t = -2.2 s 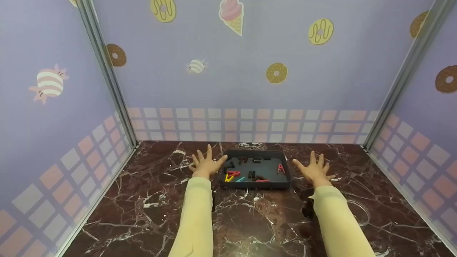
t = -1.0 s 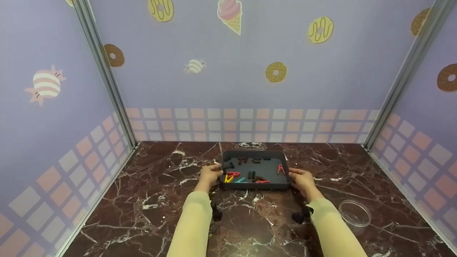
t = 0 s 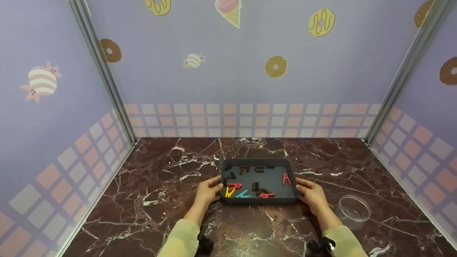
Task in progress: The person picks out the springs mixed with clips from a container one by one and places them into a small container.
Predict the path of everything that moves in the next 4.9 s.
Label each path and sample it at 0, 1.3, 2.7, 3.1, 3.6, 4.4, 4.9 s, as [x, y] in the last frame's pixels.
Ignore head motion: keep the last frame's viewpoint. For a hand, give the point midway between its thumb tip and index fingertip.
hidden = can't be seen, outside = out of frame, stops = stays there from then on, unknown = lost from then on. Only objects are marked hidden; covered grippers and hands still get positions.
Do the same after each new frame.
dark gray rectangular tray: [258, 181] [265, 205] stops
small brown spring: [265, 191] [265, 191] [265, 191] [265, 191] [265, 191] [277, 214] [280, 208]
left hand: [219, 177] [221, 201] stops
right hand: [293, 179] [303, 205] [304, 206] [303, 196] [278, 207] [274, 214] [277, 209]

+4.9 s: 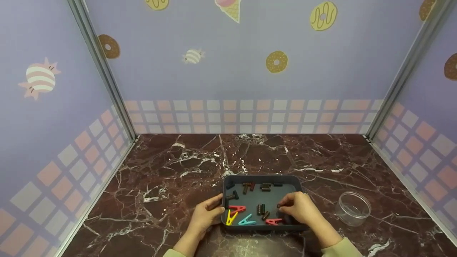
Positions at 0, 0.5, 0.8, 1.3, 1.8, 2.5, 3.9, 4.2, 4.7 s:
small brown spring: [278, 207] [297, 197] [325, 192] [350, 197] [349, 203] hidden hidden hidden hidden
right hand: [277, 205] [294, 195] [319, 189] [347, 196] [347, 201] [346, 202] [318, 187] [304, 191] [280, 202]

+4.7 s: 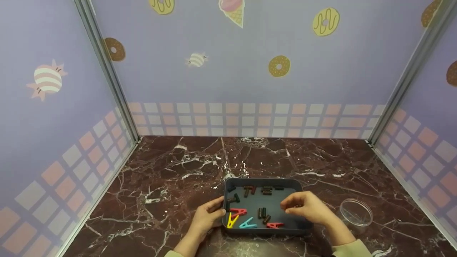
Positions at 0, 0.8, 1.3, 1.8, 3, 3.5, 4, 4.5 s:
small brown spring: [267, 219] [267, 219] [273, 217] [274, 217] [301, 203] [324, 198] [350, 200] [353, 207]
right hand: [281, 205] [265, 216] [270, 215] [272, 214] [298, 201] [319, 196] [344, 198] [352, 205]

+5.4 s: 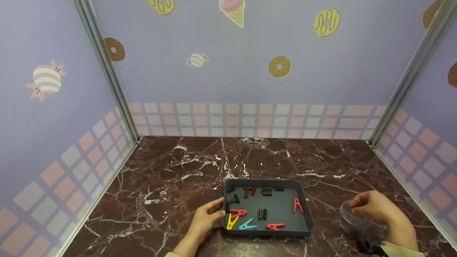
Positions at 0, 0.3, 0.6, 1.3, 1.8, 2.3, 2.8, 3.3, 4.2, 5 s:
small black spring: [265, 214] [265, 214] [265, 214] [265, 214] [265, 214] [265, 214] [265, 214] [265, 215] [273, 215] [290, 208]
right hand: [349, 207] [346, 204] [337, 200] [322, 195] [302, 196] [281, 202] [266, 207] [263, 210] [273, 212] [286, 206]

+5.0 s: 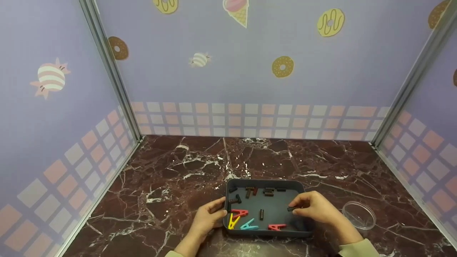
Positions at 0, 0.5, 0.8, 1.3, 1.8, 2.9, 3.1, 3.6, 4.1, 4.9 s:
small black spring: [292, 208] [305, 204] [314, 203] [342, 201] [356, 208] hidden hidden hidden hidden hidden
right hand: [288, 206] [302, 203] [313, 200] [336, 199] [354, 207] [353, 209] [351, 206] [342, 197] [330, 193] [307, 191]

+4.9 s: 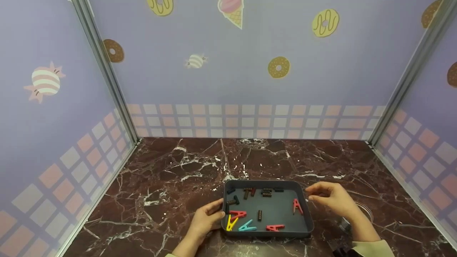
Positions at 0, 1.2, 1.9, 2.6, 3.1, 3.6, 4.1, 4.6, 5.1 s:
small brown spring: [259, 215] [259, 215] [260, 215] [264, 214] [279, 206] [298, 200] [327, 196] [346, 203] [352, 208]
right hand: [305, 191] [262, 206] [256, 213] [261, 212] [276, 204] [295, 198] [321, 194] [344, 202] [350, 207]

